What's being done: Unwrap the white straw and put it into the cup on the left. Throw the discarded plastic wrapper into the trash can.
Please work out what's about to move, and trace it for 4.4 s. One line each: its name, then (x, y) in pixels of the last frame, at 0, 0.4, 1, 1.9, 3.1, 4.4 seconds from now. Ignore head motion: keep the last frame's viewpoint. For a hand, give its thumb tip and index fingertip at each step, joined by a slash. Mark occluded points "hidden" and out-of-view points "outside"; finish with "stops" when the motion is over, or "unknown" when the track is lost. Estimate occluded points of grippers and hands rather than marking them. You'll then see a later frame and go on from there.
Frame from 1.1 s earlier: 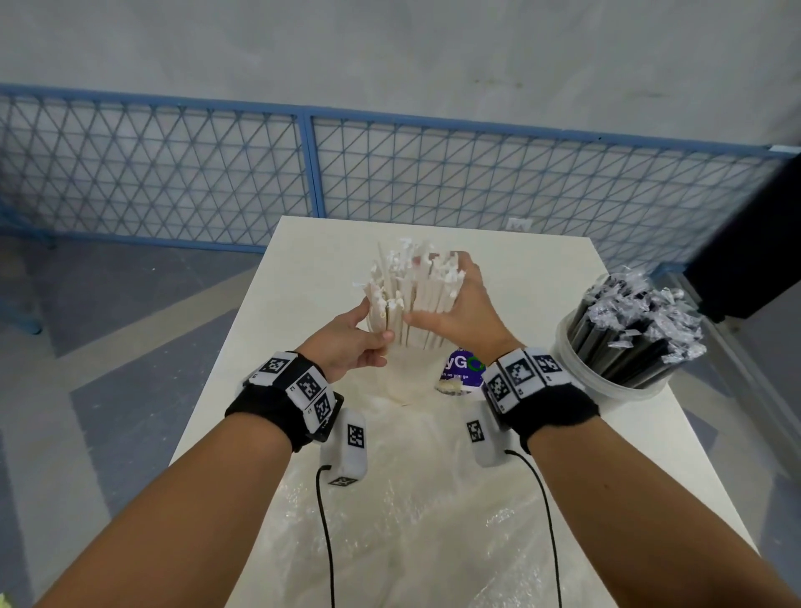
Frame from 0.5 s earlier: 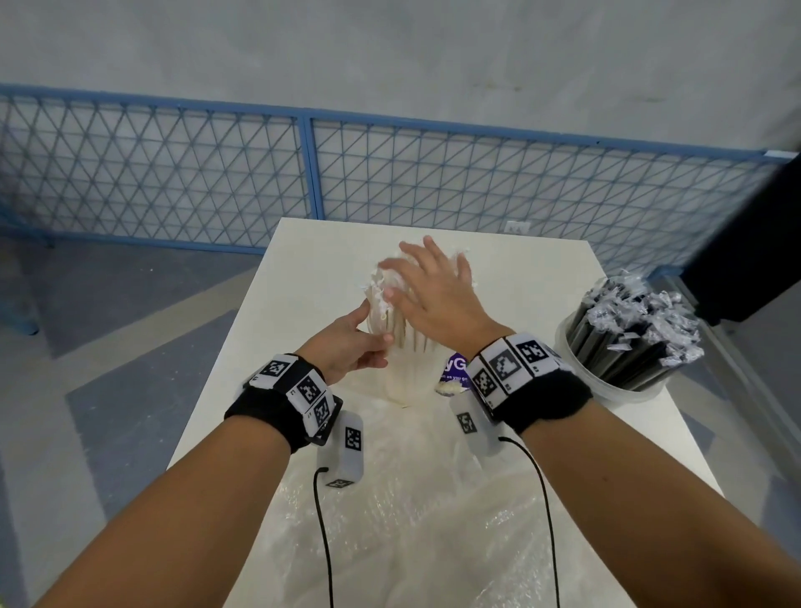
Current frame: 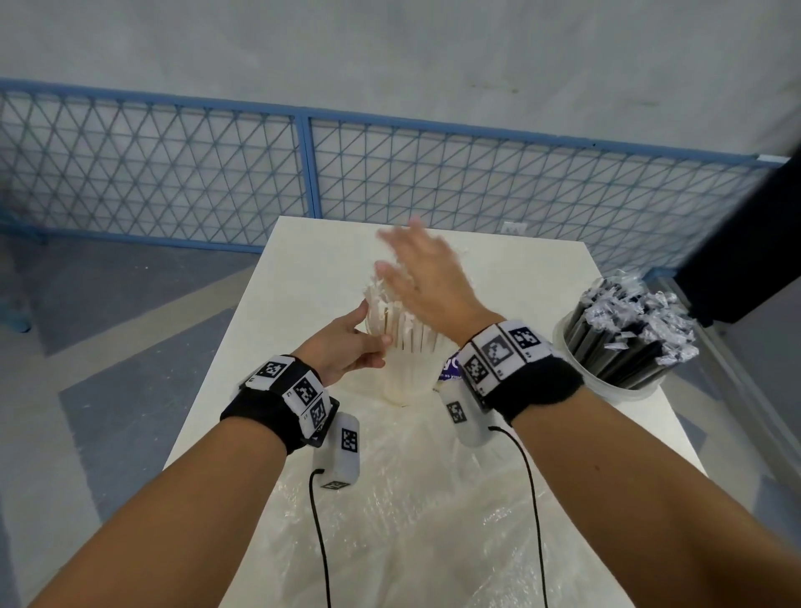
clear plastic wrapper: (413, 508) (413, 508) (413, 508) (472, 473) (450, 399) hidden
left hand: (393, 338)/(379, 302) (393, 343)/(379, 307) (383, 431)/(361, 401) (445, 427)/(460, 426) (429, 432)/(445, 417) unknown
right hand: (378, 261)/(380, 229) (409, 270)/(414, 241) (479, 349)/(475, 351) (551, 530)/(566, 498) (494, 455)/(491, 454) unknown

